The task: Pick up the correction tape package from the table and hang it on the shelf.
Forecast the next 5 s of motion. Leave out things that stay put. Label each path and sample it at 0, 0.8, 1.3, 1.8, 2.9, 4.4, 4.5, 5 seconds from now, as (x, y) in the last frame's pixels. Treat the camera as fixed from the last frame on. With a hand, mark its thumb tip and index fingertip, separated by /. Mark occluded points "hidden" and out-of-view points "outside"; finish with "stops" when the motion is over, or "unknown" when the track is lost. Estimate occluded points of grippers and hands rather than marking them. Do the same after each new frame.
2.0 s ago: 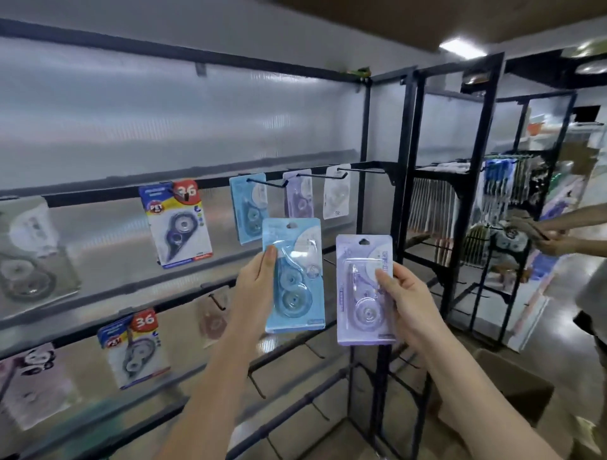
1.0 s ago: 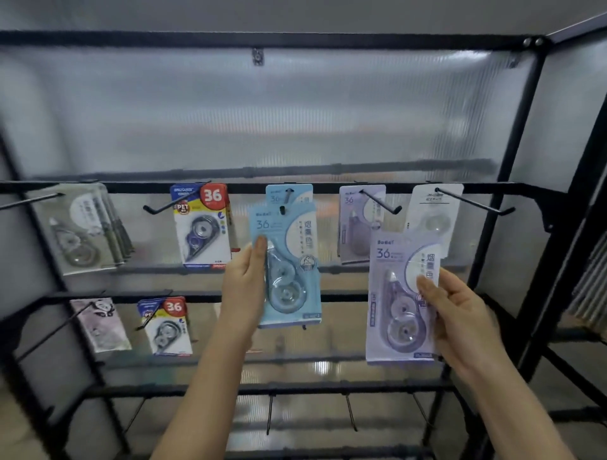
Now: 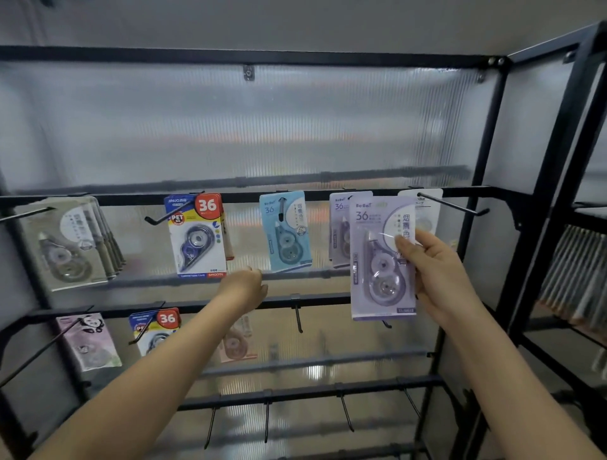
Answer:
purple correction tape package: (383, 257) (393, 266) (372, 251) (352, 234) hidden hidden hidden hidden
left hand: (265, 278)/(257, 275) (267, 288)/(258, 289) (271, 287)/(263, 292) (271, 296)/(263, 303) outside unknown
right hand: (395, 238)/(385, 229) (401, 244)/(392, 234) (377, 236)/(373, 233) (361, 228)/(359, 230) outside unknown

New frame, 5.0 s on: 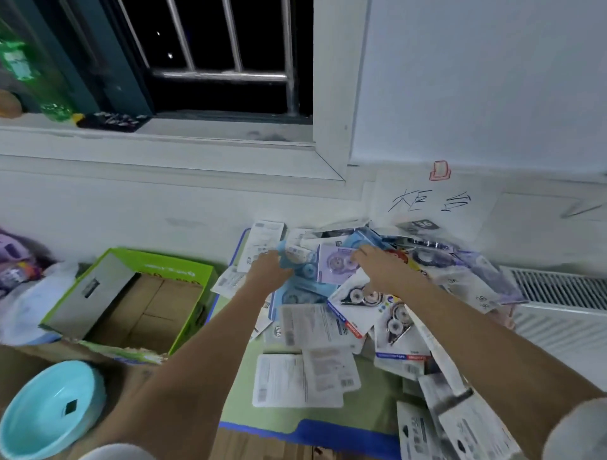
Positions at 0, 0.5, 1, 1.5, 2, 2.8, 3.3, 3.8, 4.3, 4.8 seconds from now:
light blue correction tape package: (300, 262) (297, 260) (290, 252) (265, 242) (290, 278) outside hidden hidden hidden hidden
red, blue and white 36 correction tape package: (360, 301) (362, 301) (348, 270) (333, 253) (346, 309) hidden hidden hidden hidden hidden
left hand: (288, 269)/(279, 261) (291, 262)/(277, 254) (273, 249)/(279, 243) (256, 215)/(259, 217) (294, 241)/(300, 243) unknown
right hand: (363, 291)/(354, 258) (370, 306)/(350, 263) (344, 274)/(346, 250) (335, 245)/(336, 239) (341, 330)/(350, 305) unknown

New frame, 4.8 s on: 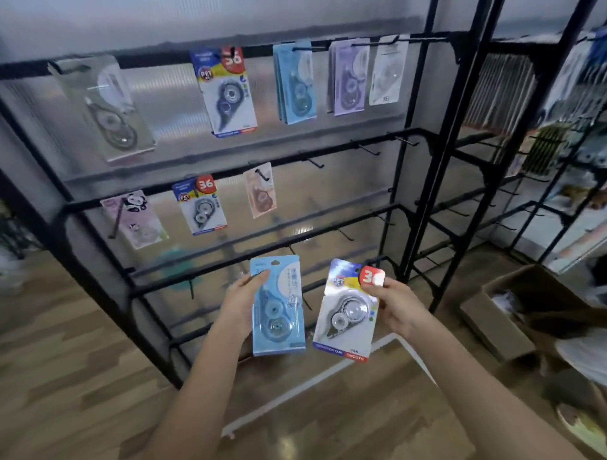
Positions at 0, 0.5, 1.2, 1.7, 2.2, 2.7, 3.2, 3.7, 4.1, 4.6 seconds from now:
light blue correction tape package: (278, 304) (207, 260) (180, 265) (178, 256) (187, 255) (259, 249) (368, 182) (357, 96) (339, 87) (316, 82)
red, blue and white 36 correction tape package: (348, 310) (258, 247) (207, 226) (211, 227) (210, 207) (200, 201) stops
left hand: (271, 275)/(274, 276) (190, 234)/(199, 242) (157, 245)/(168, 251) (156, 236)/(165, 245) (168, 234)/(177, 241) (246, 226)/(252, 234) (361, 155)/(361, 164) (341, 62)/(347, 71) (321, 47)/(327, 59) (300, 50)/(302, 72)
right hand: (361, 291)/(357, 285) (258, 223)/(257, 222) (199, 203)/(198, 201) (206, 201)/(205, 199) (202, 190)/(206, 189) (286, 228)/(275, 217) (408, 177)/(397, 166) (390, 126)/(373, 111) (366, 129)/(349, 115) (360, 142)/(344, 128)

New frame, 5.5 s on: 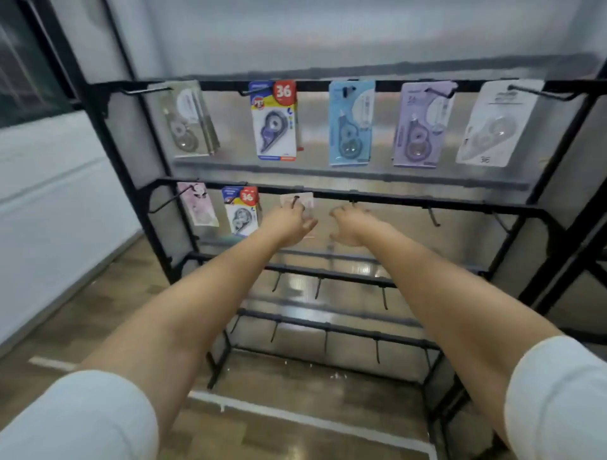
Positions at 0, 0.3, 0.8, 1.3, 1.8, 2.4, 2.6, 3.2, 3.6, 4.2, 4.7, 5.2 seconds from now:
left hand: (313, 222)/(297, 212) (197, 309)/(174, 292) outside unknown
right hand: (331, 230)/(332, 209) (225, 296)/(220, 278) outside unknown

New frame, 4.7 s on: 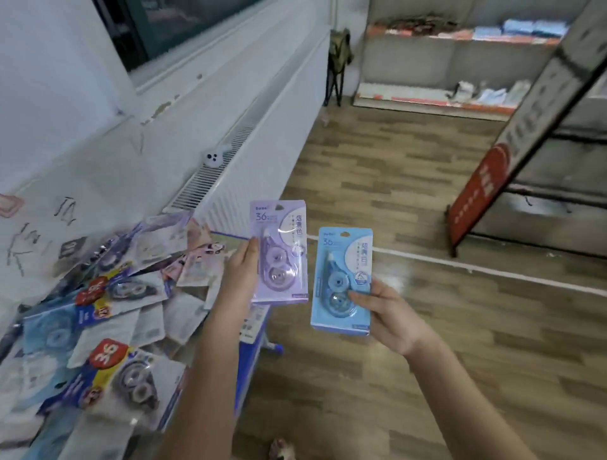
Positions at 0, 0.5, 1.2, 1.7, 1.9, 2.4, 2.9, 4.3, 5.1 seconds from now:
purple correction tape package: (279, 251) outside outside outside outside outside outside outside outside
light blue correction tape package: (342, 280) outside outside outside outside outside outside outside outside
left hand: (255, 238)/(264, 235) (603, 244)/outside outside outside outside outside outside outside outside
right hand: (345, 299)/(330, 276) outside outside outside outside outside outside outside outside

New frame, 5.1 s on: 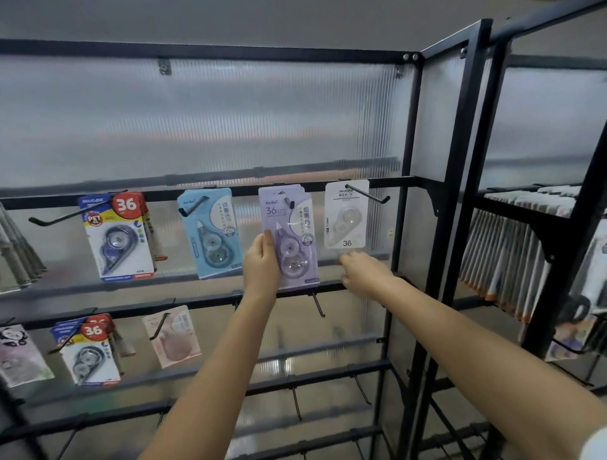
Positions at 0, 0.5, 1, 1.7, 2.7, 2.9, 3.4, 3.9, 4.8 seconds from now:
purple correction tape package: (290, 241) (284, 228) (286, 225) hidden hidden hidden hidden hidden hidden
left hand: (267, 229)/(283, 241) (264, 217)/(279, 230) (210, 368)/(202, 364) unknown
right hand: (344, 271)/(338, 259) (337, 277)/(328, 263) (259, 345)/(260, 324) unknown

